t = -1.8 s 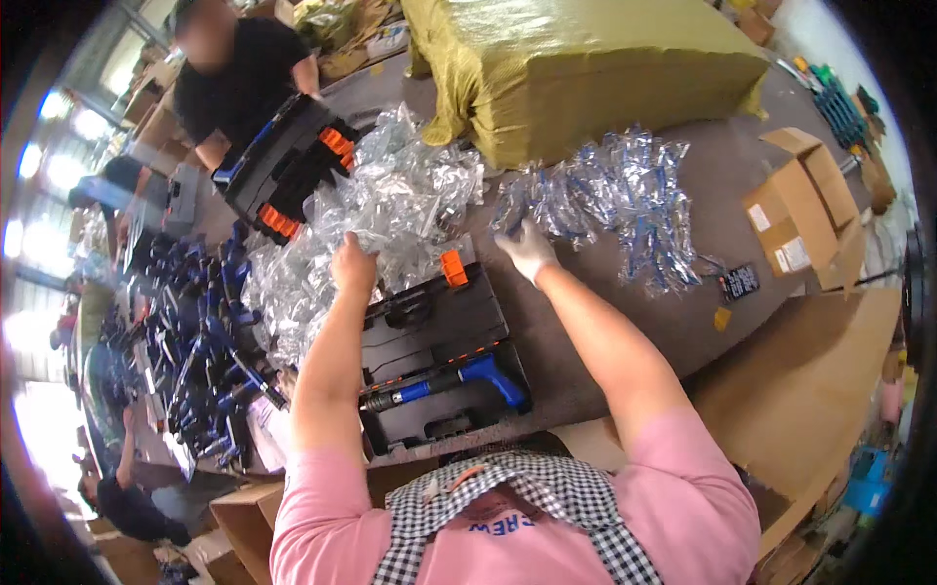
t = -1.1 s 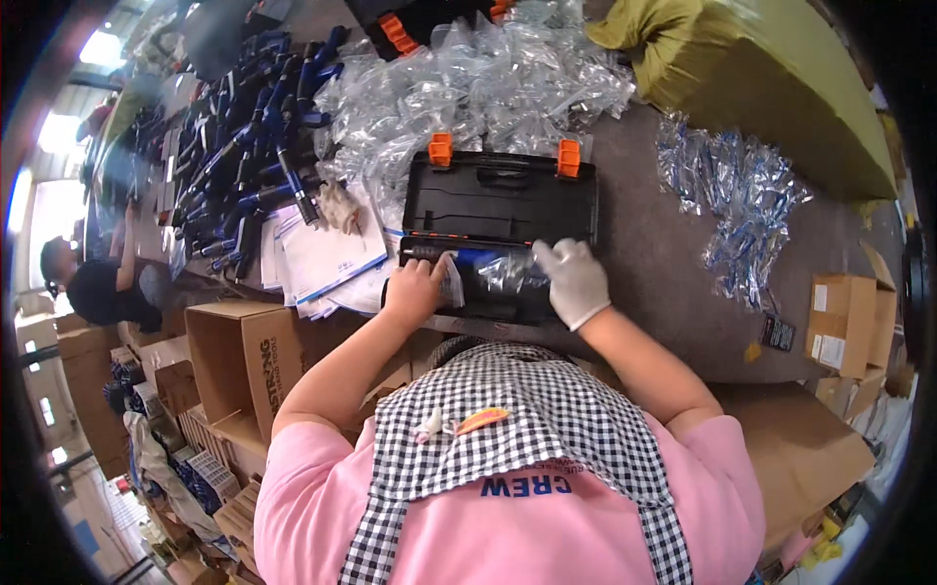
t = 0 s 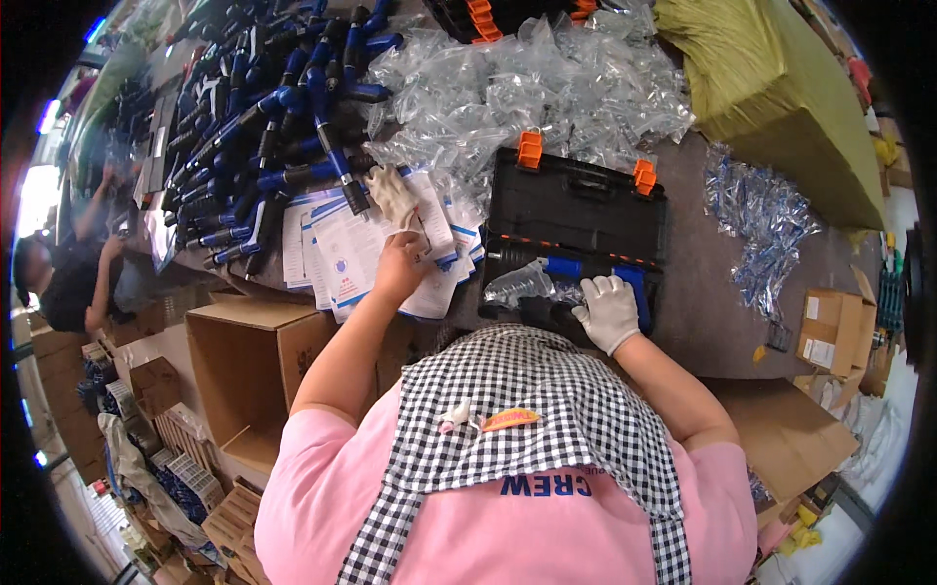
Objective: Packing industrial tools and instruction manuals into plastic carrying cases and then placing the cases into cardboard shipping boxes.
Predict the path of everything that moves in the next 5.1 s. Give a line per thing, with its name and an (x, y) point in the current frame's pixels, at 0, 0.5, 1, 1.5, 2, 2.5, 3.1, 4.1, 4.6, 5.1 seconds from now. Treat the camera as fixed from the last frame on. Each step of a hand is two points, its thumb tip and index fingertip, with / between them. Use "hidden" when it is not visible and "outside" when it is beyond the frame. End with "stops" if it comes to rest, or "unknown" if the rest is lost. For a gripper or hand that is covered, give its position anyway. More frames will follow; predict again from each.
black tool case with orange latches: (572, 249) (572, 249) (572, 249) (573, 249) (580, 282) (568, 291) (578, 261) (569, 247) (538, 335) (243, 368)
white and blue instruction sheet: (381, 246) (611, 273) (617, 228) (610, 242) (595, 299) hidden hidden hidden hidden hidden
left hand: (427, 262)/(423, 249) (601, 300)/(596, 287) (578, 288)/(575, 263) (525, 160)/(524, 149) (512, 247)/(516, 235) (561, 347)/(588, 300) (562, 291)/(535, 222) (517, 244)/(513, 212) (538, 363)/(515, 343) (257, 379)/(264, 386)
right hand: (580, 311)/(590, 295) (626, 273)/(617, 247) (645, 284)/(636, 251) (593, 295)/(594, 292) (588, 292)/(587, 283) (628, 379)/(636, 375) (644, 295)/(644, 266) (641, 271)/(650, 253) (638, 340)/(643, 356) (442, 328)/(413, 322)

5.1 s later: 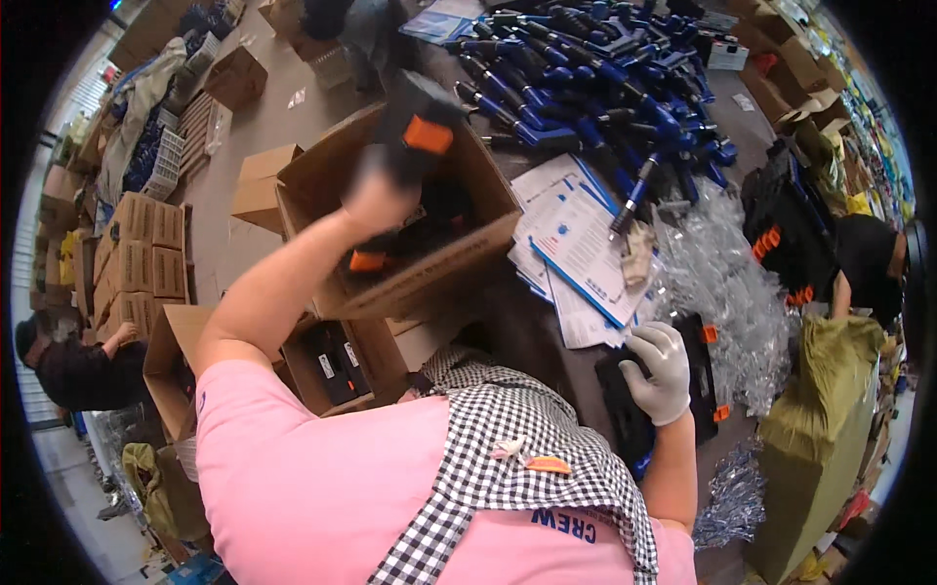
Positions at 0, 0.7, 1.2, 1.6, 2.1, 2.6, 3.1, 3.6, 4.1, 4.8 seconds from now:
black tool case with orange latches: (403, 173) (396, 286) hidden hidden hidden hidden hidden hidden hidden hidden
clear bag of metal parts: hidden hidden hidden hidden (700, 247) (616, 382) (622, 382) (629, 382) (617, 376) (628, 380)
bagged blue safety glasses: hidden hidden hidden hidden (729, 492) (748, 445) (706, 445) (633, 436) (633, 419) (643, 420)
left hand: (415, 197)/(407, 207) (428, 309)/(424, 308) (472, 258)/(472, 246) (535, 102)/(530, 91) (680, 251)/(677, 244) (581, 370)/(586, 369) (593, 369)/(590, 362) (592, 389)/(604, 386) (588, 401)/(586, 393) (634, 240)/(627, 233)
right hand: (629, 363)/(634, 343) (564, 301)/(565, 291) (611, 227)/(623, 217) (667, 424)/(675, 423) (717, 481)/(728, 483) (736, 440)/(746, 445) (692, 438)/(687, 439) (622, 427)/(613, 433) (627, 432)/(635, 418) (642, 452)/(662, 437)

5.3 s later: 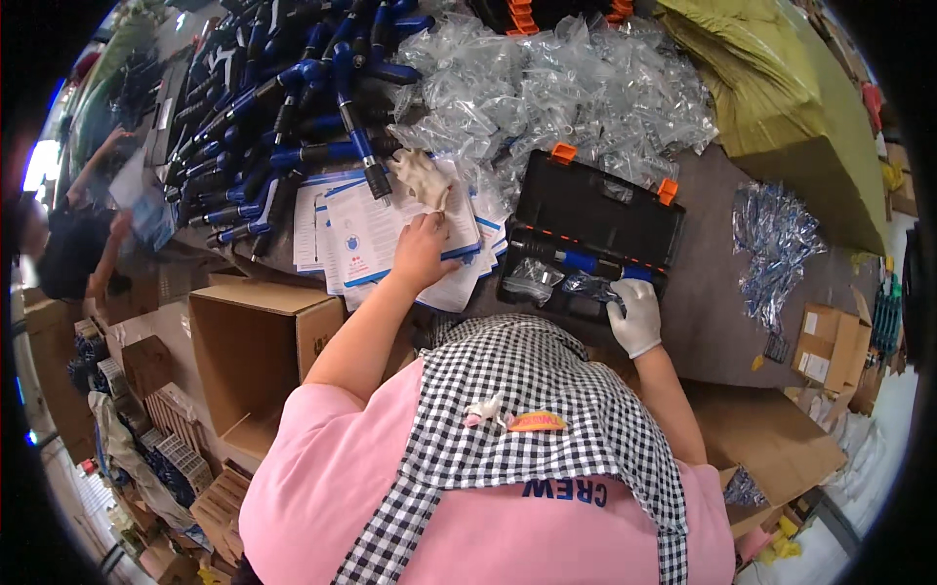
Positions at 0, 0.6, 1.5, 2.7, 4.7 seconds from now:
black tool case with orange latches: (590, 246) (590, 246) (590, 246) (581, 281) (354, 348)
white and blue instruction sheet: (403, 231) (401, 228) (598, 245) hidden hidden
left hand: (451, 258)/(447, 229) (435, 243)/(433, 233) (581, 252)/(589, 221) (513, 307)/(554, 266) (339, 333)/(334, 328)
right hand: (615, 302)/(615, 286) (607, 310)/(606, 298) (602, 308)/(605, 270) (617, 334)/(624, 286) (481, 261)/(481, 253)

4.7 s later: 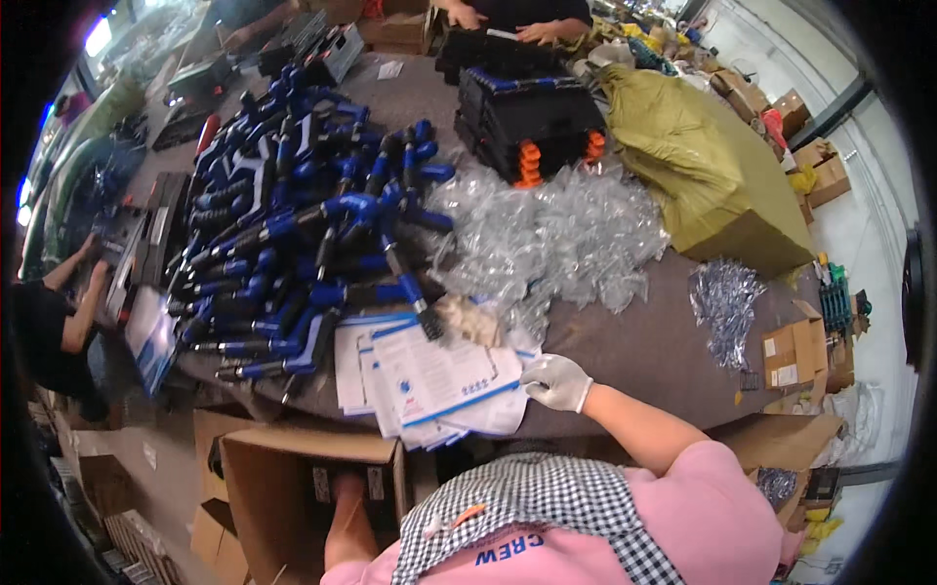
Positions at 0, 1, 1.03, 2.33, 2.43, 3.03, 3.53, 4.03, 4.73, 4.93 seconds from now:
stack of open black tool cases: (530, 124) (513, 134) (505, 132) (501, 88) (521, 109) (530, 356) (524, 373) (555, 356) (570, 350) (572, 348)
left hand: (350, 477)/(341, 472) (436, 101)/(436, 107) (443, 110)/(440, 106) (393, 141)/(399, 141) (418, 175)/(423, 173) (564, 441)/(559, 428) (531, 464)/(527, 450) (481, 368)/(500, 374) (514, 317)/(509, 298) (508, 328)/(494, 297)
right hand: (529, 386)/(526, 379) (535, 173)/(530, 177) (529, 173)/(525, 177) (626, 122)/(607, 108) (638, 132)/(618, 118) (606, 298)/(585, 295) (585, 286)/(569, 277) (657, 337)/(629, 340) (644, 330)/(620, 328) (650, 332)/(630, 333)

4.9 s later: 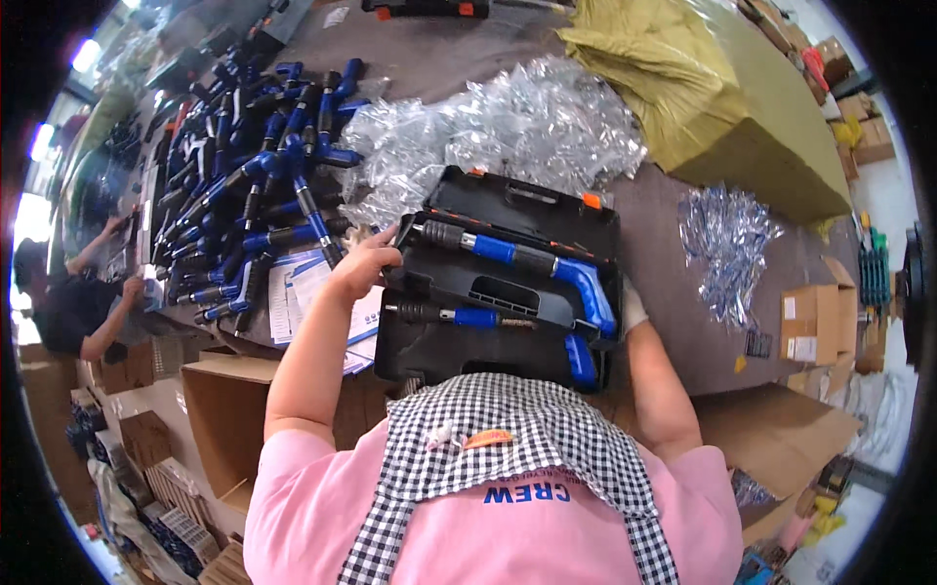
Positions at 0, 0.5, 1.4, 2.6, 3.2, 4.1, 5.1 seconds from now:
pile of bagged blue safety glasses: (728, 246) (728, 246) (728, 246) (680, 237) (651, 242) (664, 245) (664, 245)
bagged blue safety glasses: hidden hidden hidden hidden hidden (507, 284) (623, 306)
left hand: (396, 261)/(399, 229) (375, 318)/(368, 269) (358, 204)/(350, 186) (666, 194)/(647, 191) (583, 236)/(584, 217) (499, 182)/(507, 173) (569, 359)/(574, 359)
right hand: (611, 266)/(587, 266) (621, 282)/(619, 236) (655, 294)/(670, 292) (682, 206)/(686, 189) (708, 219)/(702, 215) (489, 268)/(475, 222) (578, 320)/(574, 304)

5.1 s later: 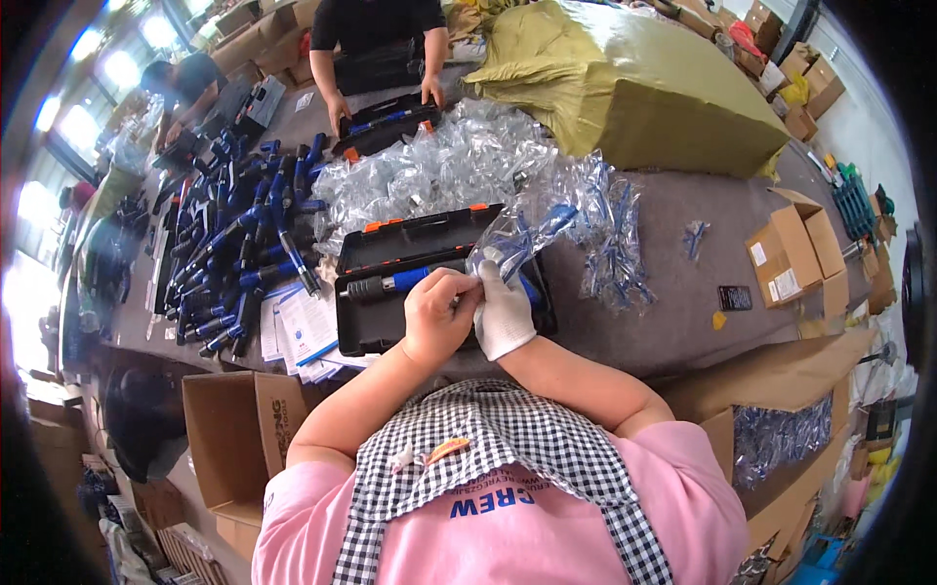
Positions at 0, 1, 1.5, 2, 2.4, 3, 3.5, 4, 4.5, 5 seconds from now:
stack of open black tool cases: (439, 281) (439, 281) (439, 281) (439, 281) (439, 281) (439, 281) (439, 281) (439, 281) (505, 287) (485, 304)
bagged blue safety glasses: (520, 241) (464, 283) (467, 301) (460, 304) (462, 296) stops
clear bag of metal parts: hidden hidden hidden (331, 231) (326, 197) (316, 236) (406, 313) (394, 314) stops
white and blue instruction sheet: (310, 325) (310, 325) (310, 325) (310, 325) (310, 325) (310, 325) (310, 325) (326, 316) (331, 312) (292, 294)
left hand: (473, 287)/(472, 282) (448, 299)/(446, 276) (445, 315)/(434, 322) (343, 247)/(338, 238) (326, 223)/(320, 213) (317, 248)/(308, 232) (407, 326)/(401, 304) (358, 350)/(348, 322) (350, 337)/(348, 329) (277, 281)/(273, 282)
right hand: (482, 260)/(480, 252) (482, 291)/(465, 271) (499, 290)/(487, 285) (500, 315)/(483, 280) (507, 298)/(508, 246) (498, 295)/(507, 248) (441, 343)/(419, 312) (442, 339)/(445, 290) (567, 252)/(550, 263) (571, 251)/(569, 255)

